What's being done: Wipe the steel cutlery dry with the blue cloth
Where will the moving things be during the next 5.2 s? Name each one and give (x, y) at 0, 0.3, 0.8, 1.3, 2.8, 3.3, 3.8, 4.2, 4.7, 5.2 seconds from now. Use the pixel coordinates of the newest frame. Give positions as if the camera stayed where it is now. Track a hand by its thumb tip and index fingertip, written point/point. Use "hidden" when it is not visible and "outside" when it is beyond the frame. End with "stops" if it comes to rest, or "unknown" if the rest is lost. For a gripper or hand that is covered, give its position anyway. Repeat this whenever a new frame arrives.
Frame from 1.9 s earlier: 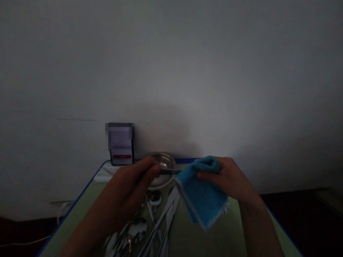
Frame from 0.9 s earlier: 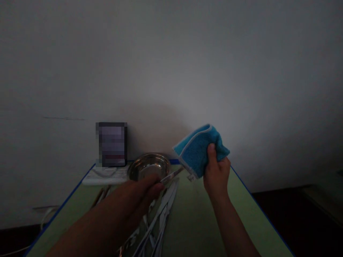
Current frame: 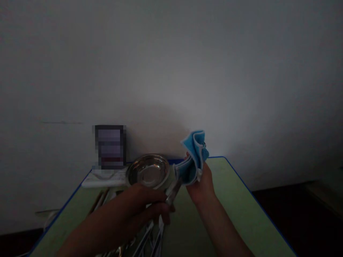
blue cloth: (193, 157) (181, 160) (163, 225) (192, 208) (192, 217) (189, 217) (187, 216) (184, 215) (179, 203) (174, 207)
steel spoon: (181, 180) (180, 164) (154, 187) (168, 182) (166, 194) (167, 194) (170, 194) (175, 190) (177, 191) (185, 200)
left hand: (168, 203)/(169, 218) (165, 189)/(165, 194) (147, 165)/(154, 169) (146, 170)/(154, 172) (129, 158)/(149, 180) unknown
right hand: (200, 148)/(192, 153) (188, 151)/(181, 156) (159, 199)/(157, 212) (185, 190)/(186, 198) (183, 201)/(183, 204) (179, 201)/(185, 205) (177, 201)/(184, 203) (175, 197)/(184, 204) (171, 192)/(178, 195) (167, 195)/(166, 191)

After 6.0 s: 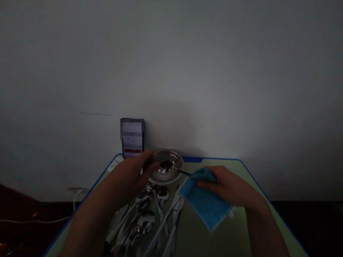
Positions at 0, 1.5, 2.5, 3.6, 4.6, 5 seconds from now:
blue cloth: (206, 198) (204, 153) (203, 155) (192, 198) (211, 158) (208, 159)
steel spoon: (189, 174) (198, 170) (192, 169) (187, 182) (203, 162) (195, 161)
left hand: (159, 164)/(155, 167) (182, 190)/(178, 201) (175, 184)/(169, 197) (180, 180)/(177, 190) (190, 187)/(177, 203) (175, 180)/(161, 196)
right hand: (199, 183)/(203, 187) (215, 144)/(210, 143) (211, 146)/(209, 143) (189, 188)/(189, 191) (217, 144)/(213, 147) (217, 143)/(209, 146)

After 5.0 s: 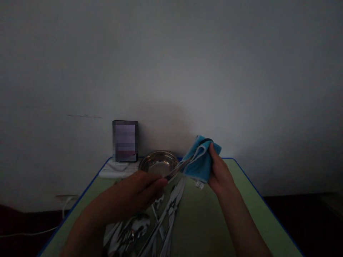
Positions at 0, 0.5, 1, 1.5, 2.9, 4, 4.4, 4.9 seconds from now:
blue cloth: (200, 160) (201, 157) (194, 154) (193, 152) (192, 153) (192, 151) (190, 156) (190, 157)
steel spoon: (188, 162) (185, 164) (186, 171) (185, 168) stops
left hand: (167, 182)/(154, 199) (165, 182)/(154, 200) (172, 191)/(162, 204) (171, 186)/(161, 204) (167, 182)/(156, 200) (166, 182)/(157, 199) (165, 181)/(159, 195) (166, 182)/(159, 198)
right hand: (208, 144)/(201, 147) (211, 144)/(197, 143) (200, 148)/(196, 145) (198, 151)/(195, 145) (199, 155)/(194, 143) (196, 151)/(196, 145) (207, 147)/(197, 139) (196, 151)/(195, 148)

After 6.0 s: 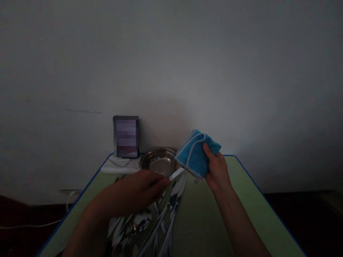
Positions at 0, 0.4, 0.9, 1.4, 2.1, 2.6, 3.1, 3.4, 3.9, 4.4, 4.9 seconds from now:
blue cloth: (196, 153) (196, 153) (196, 153) (196, 153) (195, 153) (196, 154) (197, 161) (202, 177) (199, 169) stops
steel spoon: (186, 166) (186, 166) (185, 167) (185, 167) (185, 167) (186, 166) (182, 157) (182, 162) (180, 158) stops
left hand: (172, 182)/(163, 197) (171, 182)/(162, 196) (168, 185)/(163, 196) (165, 185)/(164, 194) (166, 184)/(162, 194) (166, 184)/(162, 195) (160, 161)/(153, 177) (159, 157)/(155, 168) (155, 151)/(152, 167) (157, 152)/(154, 167) (162, 160)/(153, 168)
right hand: (203, 143)/(201, 142) (203, 143)/(201, 142) (203, 143)/(200, 143) (203, 143)/(200, 142) (203, 143)/(200, 142) (203, 143)/(201, 143) (200, 150)/(198, 149) (199, 165)/(196, 165) (198, 156)/(199, 164) stops

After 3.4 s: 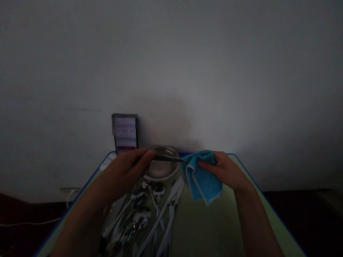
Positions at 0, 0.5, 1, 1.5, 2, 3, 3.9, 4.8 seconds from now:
blue cloth: (202, 176) (198, 168) (199, 168) (199, 168) (199, 169) (198, 169) (206, 173) (218, 192)
steel spoon: (182, 161) (180, 156) (181, 157) (179, 157) (179, 158) (178, 162) (184, 162) (184, 173)
left hand: (158, 155)/(154, 166) (154, 150)/(151, 165) (156, 150)/(153, 165) (161, 158)/(152, 167) (161, 158)/(153, 166) (162, 164)/(161, 167) (165, 166)/(152, 177) (172, 183)/(173, 173)
right hand: (199, 163)/(196, 163) (198, 154)/(199, 162) (198, 155)/(198, 162) (197, 154)/(197, 162) (196, 154)/(197, 163) (194, 155)/(197, 163) (205, 155)/(202, 156) (213, 174)/(208, 160)

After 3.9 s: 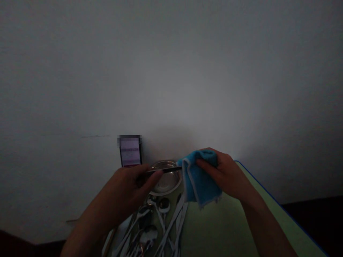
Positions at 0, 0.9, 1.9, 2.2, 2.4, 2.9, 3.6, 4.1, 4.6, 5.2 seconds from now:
blue cloth: (200, 176) (209, 190) (210, 200) (206, 198) (206, 204) (206, 168) (208, 198) (205, 174) (213, 207) (205, 194)
steel spoon: (180, 168) (178, 176) (187, 185) (182, 180) (179, 182) (185, 166) (182, 179) (183, 172) (182, 183) (178, 176)
left hand: (163, 174)/(154, 186) (168, 185)/(170, 178) (178, 184)/(169, 196) (174, 182)/(164, 193) (170, 183)/(160, 195) (174, 175)/(170, 186) (173, 182)/(163, 194) (173, 179)/(166, 188) (172, 185)/(167, 194) (169, 179)/(162, 188)
right hand: (197, 160)/(196, 162) (202, 174)/(197, 163) (202, 184)/(196, 186) (197, 183)/(192, 182) (192, 188)/(189, 185) (206, 151)/(204, 151) (196, 184)/(191, 178) (202, 155)/(201, 155) (198, 189)/(193, 185) (190, 179)/(189, 175)

